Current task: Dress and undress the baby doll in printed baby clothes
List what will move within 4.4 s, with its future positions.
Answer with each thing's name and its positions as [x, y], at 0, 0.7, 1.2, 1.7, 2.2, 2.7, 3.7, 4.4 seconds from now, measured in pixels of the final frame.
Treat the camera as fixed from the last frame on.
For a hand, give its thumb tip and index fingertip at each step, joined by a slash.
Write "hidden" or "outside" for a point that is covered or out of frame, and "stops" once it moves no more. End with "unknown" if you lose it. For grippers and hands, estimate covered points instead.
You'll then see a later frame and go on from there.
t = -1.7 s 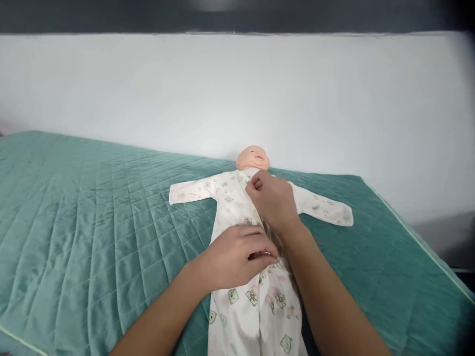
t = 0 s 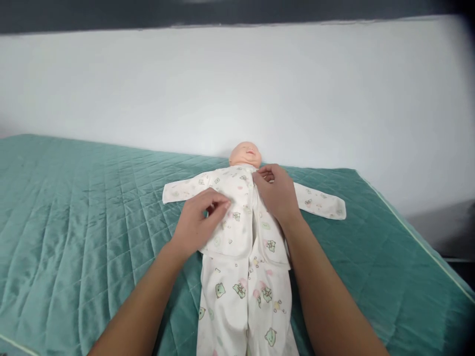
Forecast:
left hand: [227, 202]/[230, 208] [248, 165]/[248, 167] [248, 169]/[248, 171] [246, 173]/[251, 169] [244, 171]/[252, 171] [243, 172]/[250, 169] [245, 188]/[248, 188] [249, 185]/[249, 188]
right hand: [258, 173]/[260, 172] [259, 168]/[253, 169] [254, 173]/[250, 169] [253, 177]/[250, 173] [259, 176]/[253, 176] [262, 177]/[248, 175] [254, 195]/[256, 192] [259, 187]/[255, 187]

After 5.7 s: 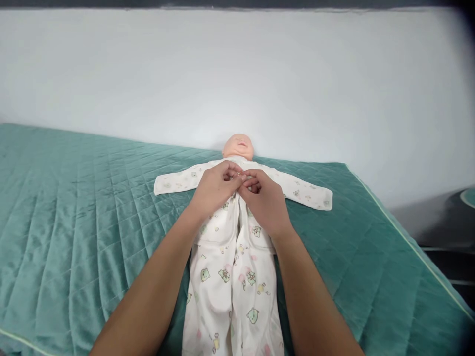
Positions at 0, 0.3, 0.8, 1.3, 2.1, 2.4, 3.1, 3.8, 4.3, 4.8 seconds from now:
left hand: [244, 177]/[244, 174] [239, 178]/[243, 173] [238, 177]/[239, 171] [235, 188]/[235, 193] [240, 202]/[237, 203] [242, 199]/[239, 201] [243, 206]/[237, 205] [238, 205]/[235, 199] [236, 214]/[239, 206] [236, 200]/[236, 207]
right hand: [241, 184]/[240, 178] [240, 186]/[239, 176] [240, 182]/[241, 174] [239, 204]/[256, 206] [241, 193]/[248, 208] [241, 193]/[246, 210] [248, 186]/[246, 196] [236, 198]/[239, 197] [239, 192]/[242, 197] [245, 189]/[247, 192]

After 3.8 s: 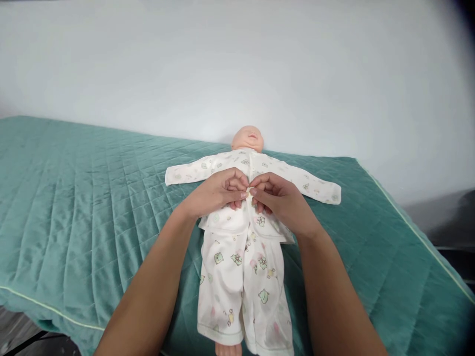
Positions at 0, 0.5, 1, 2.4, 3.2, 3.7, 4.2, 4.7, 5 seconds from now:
left hand: [252, 194]/[248, 188] [249, 202]/[251, 196] [249, 189]/[248, 197] [252, 165]/[259, 153] [251, 164]/[253, 148] [187, 182]/[182, 164] [170, 181]/[171, 166] [167, 183]/[171, 172] [168, 188]/[166, 172]
right hand: [250, 188]/[251, 188] [252, 182]/[254, 187] [258, 179]/[259, 183] [257, 176]/[255, 161] [258, 163]/[251, 156] [306, 195]/[313, 183] [319, 203]/[329, 194] [320, 204]/[329, 195] [321, 207]/[336, 197]

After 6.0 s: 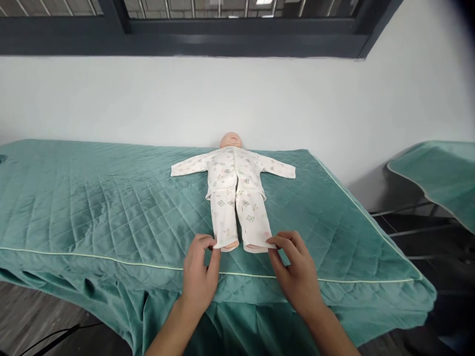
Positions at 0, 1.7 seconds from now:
left hand: [215, 245]/[219, 246] [203, 235]/[207, 236]

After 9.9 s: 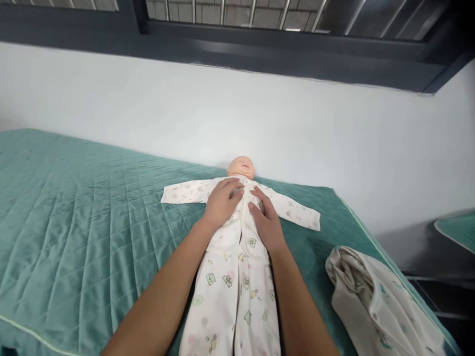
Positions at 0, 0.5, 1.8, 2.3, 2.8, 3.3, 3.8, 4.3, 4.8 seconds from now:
left hand: [241, 191]/[245, 188] [238, 190]/[242, 191] [242, 202]/[246, 205] [244, 217]/[240, 220] [244, 216]/[240, 220] [243, 216]/[238, 220] [244, 218]/[244, 215] [215, 187]/[213, 188] [195, 189]/[197, 188]
right hand: [250, 202]/[250, 192] [248, 205]/[247, 196] [249, 209]/[252, 206] [247, 208]/[245, 214] [244, 217]/[245, 219] [245, 217]/[246, 217] [245, 213]/[244, 216] [273, 201]/[274, 206] [290, 207]/[292, 204]

